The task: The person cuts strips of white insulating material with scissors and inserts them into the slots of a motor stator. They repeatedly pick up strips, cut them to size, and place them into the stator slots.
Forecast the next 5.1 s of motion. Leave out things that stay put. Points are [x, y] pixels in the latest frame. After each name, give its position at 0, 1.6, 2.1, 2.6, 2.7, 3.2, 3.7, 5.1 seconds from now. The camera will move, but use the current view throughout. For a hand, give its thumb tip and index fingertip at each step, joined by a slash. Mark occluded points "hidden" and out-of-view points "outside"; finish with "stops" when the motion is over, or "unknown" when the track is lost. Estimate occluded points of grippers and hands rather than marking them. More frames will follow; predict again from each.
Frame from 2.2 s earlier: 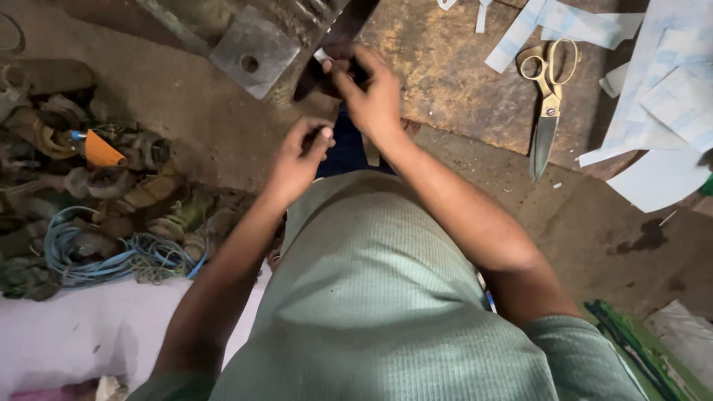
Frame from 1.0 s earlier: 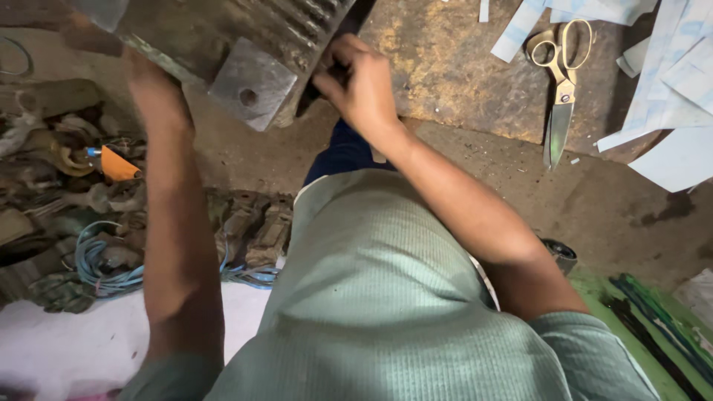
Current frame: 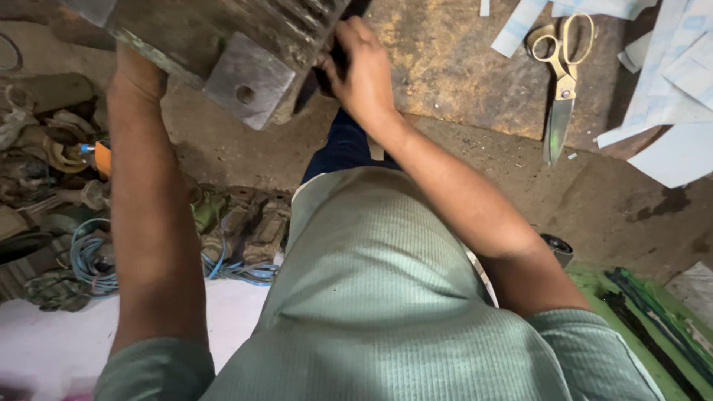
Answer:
ribbed metal motor stator: [223, 39] hidden hidden outside stops
white insulating strip with blue print: hidden [487, 141] [454, 130] [434, 157] [439, 156] [443, 168] [540, 171] [493, 133]
right hand: [324, 59]/[334, 36] [510, 153]/[519, 148] [487, 140]/[496, 131] [479, 169]/[491, 158] [474, 168]/[487, 162] [483, 166]/[498, 154] [578, 145]/[584, 139] [523, 150]/[533, 135]

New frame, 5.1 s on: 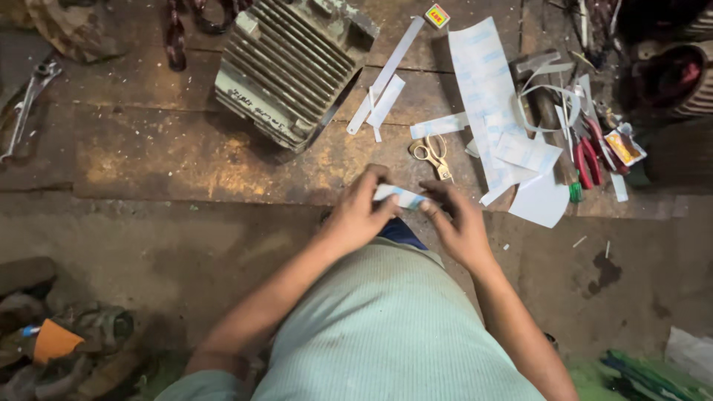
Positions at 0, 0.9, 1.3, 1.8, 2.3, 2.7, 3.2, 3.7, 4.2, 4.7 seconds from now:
white insulating strip with blue print: [402, 197] [383, 232] [400, 221] [405, 220] [390, 183] [381, 161] [382, 160] [404, 175] [425, 167] [381, 164]
gold-handled scissors: [440, 167] [440, 167] [440, 167] [440, 167] [439, 166] [427, 172] [420, 182] [429, 191] [444, 184] [421, 180]
left hand: [396, 205]/[390, 181] [394, 205]/[396, 197] [396, 207]/[392, 203] [402, 203]/[399, 199] [411, 165]/[408, 159] [391, 196]/[399, 178] [386, 200]/[397, 179] [397, 206]/[407, 203] [411, 166]/[407, 159] [389, 200]/[400, 180]
right hand: [426, 205]/[428, 194] [404, 203]/[413, 200] [410, 214]/[413, 208] [416, 209]/[419, 205] [425, 173]/[438, 160] [423, 177]/[429, 169] [416, 179]/[417, 169] [412, 176]/[412, 186] [426, 174]/[428, 166] [416, 183]/[421, 175]

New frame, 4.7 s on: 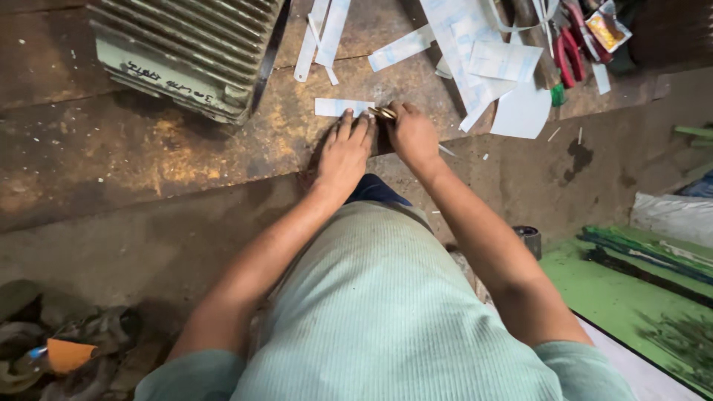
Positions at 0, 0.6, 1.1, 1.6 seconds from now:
white insulating strip with blue print: [344, 108] [326, 117] [328, 115] hidden
gold-handled scissors: [392, 117] [405, 86] [410, 95] [410, 95]
left hand: [362, 147]/[369, 122] [368, 129]/[378, 116] [314, 114]/[309, 106] [281, 172]/[273, 167]
right hand: [387, 120]/[391, 110] [395, 87]/[406, 73] [329, 128]/[326, 99] [262, 79]/[265, 66]

